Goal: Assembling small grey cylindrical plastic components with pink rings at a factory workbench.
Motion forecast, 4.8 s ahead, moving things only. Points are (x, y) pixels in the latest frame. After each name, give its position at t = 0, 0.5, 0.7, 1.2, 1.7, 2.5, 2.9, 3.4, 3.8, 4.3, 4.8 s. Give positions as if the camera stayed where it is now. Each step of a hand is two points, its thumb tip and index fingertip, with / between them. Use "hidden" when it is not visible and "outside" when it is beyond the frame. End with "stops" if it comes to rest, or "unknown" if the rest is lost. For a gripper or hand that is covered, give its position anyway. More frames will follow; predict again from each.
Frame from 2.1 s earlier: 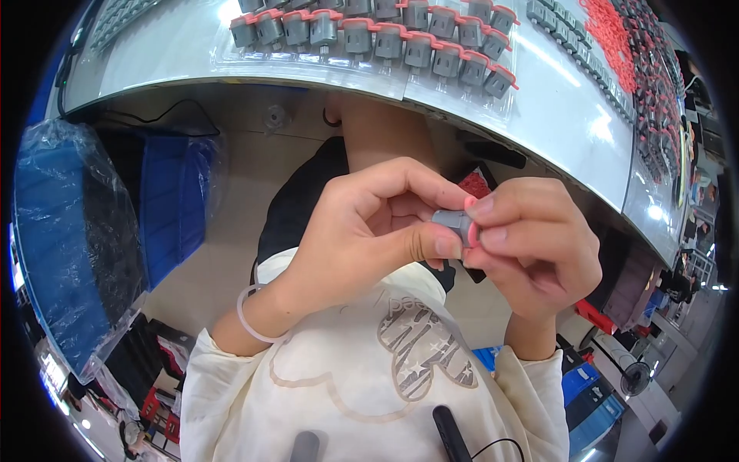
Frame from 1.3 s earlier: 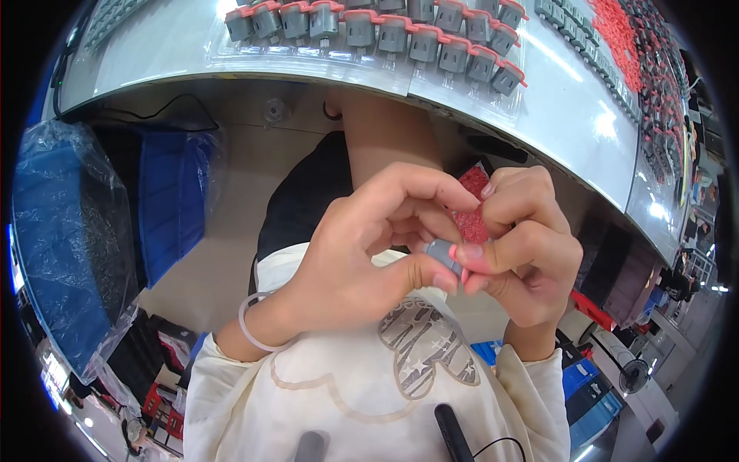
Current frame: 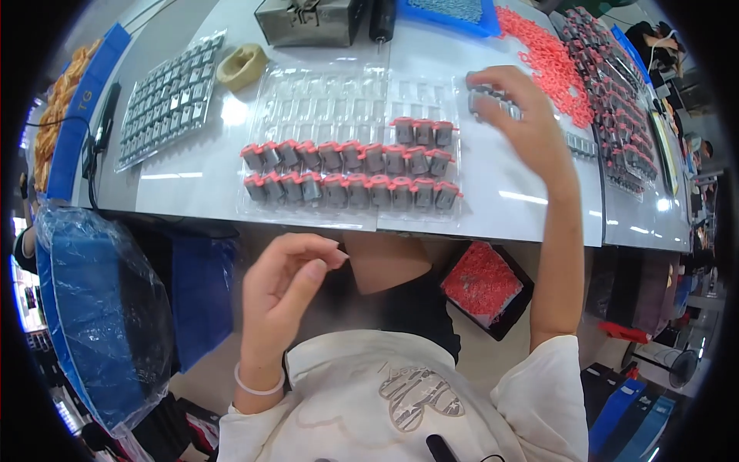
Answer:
long row of grey components: (570, 141) (552, 133) (553, 141) (536, 166) (533, 168) (542, 178) (540, 177) (526, 169) stops
grey cylindrical component: hidden (513, 92) (513, 92) (513, 92) (513, 92) (513, 92) (513, 92) (509, 92) (504, 86) (496, 77) (488, 68)
grey cylindrical component: hidden (522, 97) (522, 97) (522, 97) (522, 97) (522, 97) (522, 97) (518, 97) (519, 102) (522, 78) (504, 71)
grey cylindrical component: hidden (533, 102) (533, 102) (533, 102) (533, 102) (533, 102) (533, 102) (529, 107) (526, 111) (533, 87) (519, 78)
left hand: (321, 264)/(329, 245) (475, 147)/(495, 129) (493, 155)/(508, 124) (492, 172)/(508, 134) (510, 181)/(509, 138) (519, 193)/(516, 155) (523, 187)/(518, 150) (483, 106)/(487, 83) (481, 103)/(491, 91) (477, 75)/(485, 70) (470, 96)/(467, 56)
right hand: (482, 108)/(478, 87) (501, 163)/(503, 120) (518, 171)/(522, 128) (543, 198)/(556, 162) (566, 198)/(579, 164) (569, 211)/(582, 188) (574, 207)/(587, 180) (518, 114)/(514, 83) (517, 115)/(513, 91) (515, 87)/(511, 65) (501, 80)/(495, 57)

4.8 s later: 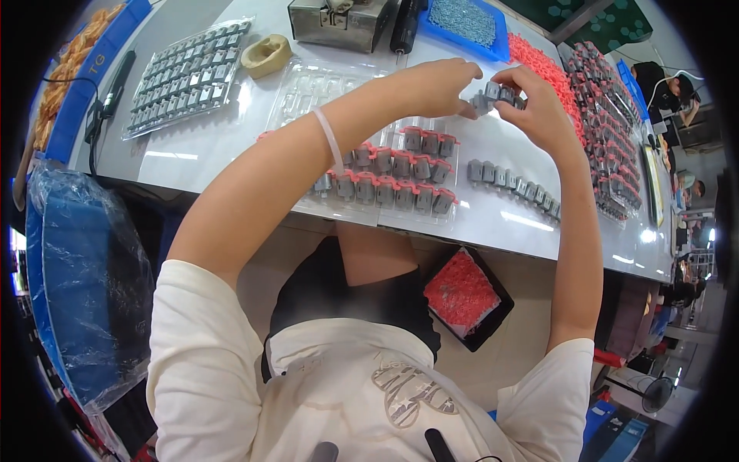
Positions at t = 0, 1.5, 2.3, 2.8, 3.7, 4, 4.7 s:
grey cylindrical component: hidden hidden hidden hidden (339, 98) (344, 100) (357, 105)
grey cylindrical component: hidden (342, 92) hidden hidden (354, 103) (342, 96) (373, 104)
grey cylindrical component: (493, 91) (357, 95) (375, 98) (377, 99) (371, 101) (357, 99) (390, 104)
grey cylindrical component: (507, 96) (369, 96) (388, 100) (388, 100) (388, 100) (375, 97) (406, 106)
grey cylindrical component: (520, 103) (387, 96) (406, 103) (406, 103) (404, 105) (408, 105) (420, 107)
left hand: (473, 114)/(475, 77) (355, 108)/(362, 85) (371, 108)/(379, 80) (372, 110)/(372, 93) (342, 114)/(347, 88) (344, 112)/(349, 84) (278, 224)/(297, 183)
right hand: (503, 103)/(500, 82) (392, 111)/(384, 84) (489, 101)/(477, 81) (489, 119)/(484, 104) (414, 102)/(419, 89) (366, 108)/(369, 88) (529, 78)/(538, 77)

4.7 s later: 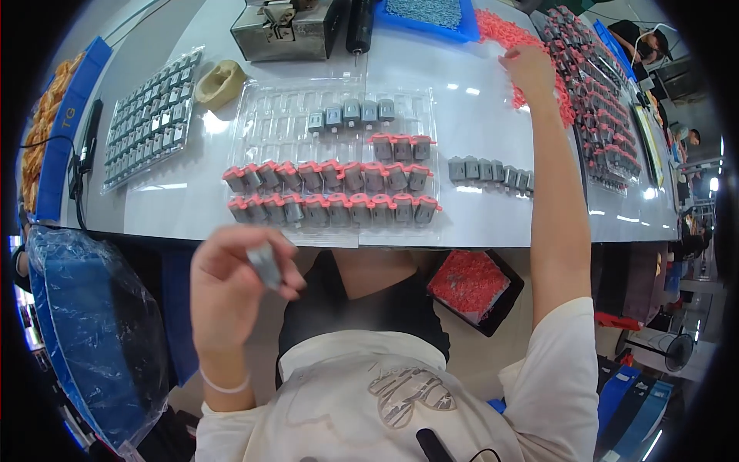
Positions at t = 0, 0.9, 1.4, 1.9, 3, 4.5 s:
grey cylindrical component: (266, 267) (375, 321) (376, 328) (384, 343) (386, 187) (362, 148)
grey cylindrical component: (316, 120) (316, 120) (316, 120) (316, 120) (316, 120) (290, 106)
pink plastic ring: hidden (390, 323) (386, 327) (393, 338) (394, 171) (360, 137)
left hand: (245, 279)/(261, 227) (373, 332)/(378, 296) (386, 347)/(376, 307) (389, 359)/(379, 330) (329, 223)/(319, 183) (301, 119)/(307, 91)
right hand: (505, 55)/(514, 53) (398, 324)/(387, 305) (395, 336)/(401, 317) (396, 370)/(397, 329) (401, 196)/(394, 167) (482, 49)/(484, 39)

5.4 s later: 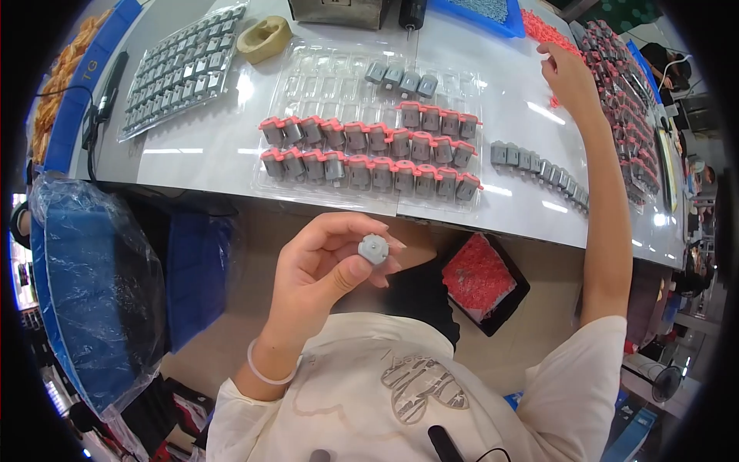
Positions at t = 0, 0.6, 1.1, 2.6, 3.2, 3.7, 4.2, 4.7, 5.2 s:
grey cylindrical component: (373, 248) (406, 279) (415, 294) (440, 284) (390, 114) stops
grey cylindrical component: (376, 73) (376, 73) (376, 73) (376, 73) (371, 66) (366, 62) (340, 47) (314, 132) (430, 226)
pink plastic ring: hidden (406, 268) (424, 287) (458, 293) (393, 103) (385, 101) stops
left hand: (371, 260)/(374, 229) (401, 294)/(409, 254) (412, 307)/(418, 273) (419, 336)/(399, 213) (369, 64)/(369, 48) (372, 73)/(367, 53) (345, 54)/(345, 43) (333, 148)/(323, 110) (427, 235)/(422, 195)
right hand: (545, 63)/(542, 56) (441, 271)/(414, 258) (434, 302)/(429, 275) (444, 317)/(450, 258) (392, 107)/(399, 97) (531, 47)/(529, 42) (530, 33)/(533, 27) (548, 34)/(549, 34) (466, 212)/(461, 202)

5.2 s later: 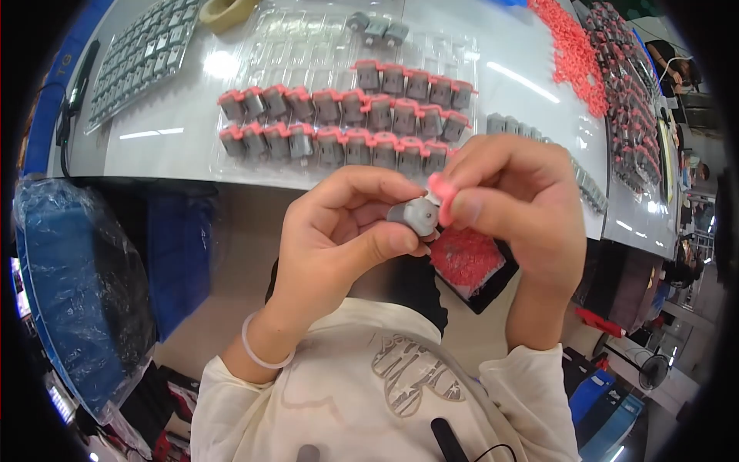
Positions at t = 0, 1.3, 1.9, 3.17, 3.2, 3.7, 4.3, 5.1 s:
grey cylindrical component: (416, 216) (411, 282) (400, 290) (390, 306) (390, 313) (354, 295) (342, 77) (340, 74)
pink plastic ring: (443, 198) (428, 290) (416, 305) (399, 309) (399, 317) (364, 296) (338, 65) (339, 62)
left hand: (411, 231)/(406, 177) (411, 306)/(418, 263) (401, 310)/(407, 272) (401, 319)/(356, 253) (402, 328)/(357, 258) (372, 355)/(327, 193) (194, 203)/(197, 162) (354, 24)/(340, 14)
right hand: (461, 202)/(455, 188) (432, 299)/(443, 284) (414, 320)/(422, 280) (400, 350)/(420, 313) (401, 353)/(420, 314) (385, 324)/(389, 268) (351, 68)/(356, 57) (572, 85)/(561, 69)

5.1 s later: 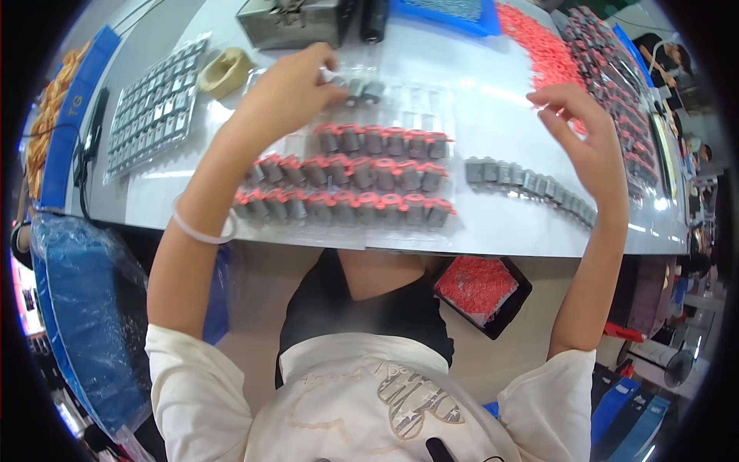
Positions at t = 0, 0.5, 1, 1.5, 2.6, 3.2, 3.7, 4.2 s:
grey cylindrical component: (336, 85) (285, 65) (297, 275) (337, 294) (354, 314) (343, 314) (371, 316) (372, 312)
left hand: (341, 84)/(328, 73) (274, 77)/(285, 51) (296, 296)/(300, 246) (338, 317)/(342, 273) (357, 329)/(359, 296) (344, 327)/(347, 293) (366, 333)/(366, 289) (371, 331)/(368, 293)
right hand: (548, 116)/(537, 101) (545, 107)/(544, 95) (560, 84)/(556, 79) (545, 51)/(544, 38) (510, 58)/(504, 41) (526, 41)/(527, 37) (559, 63)/(553, 58) (523, 81)/(521, 64)

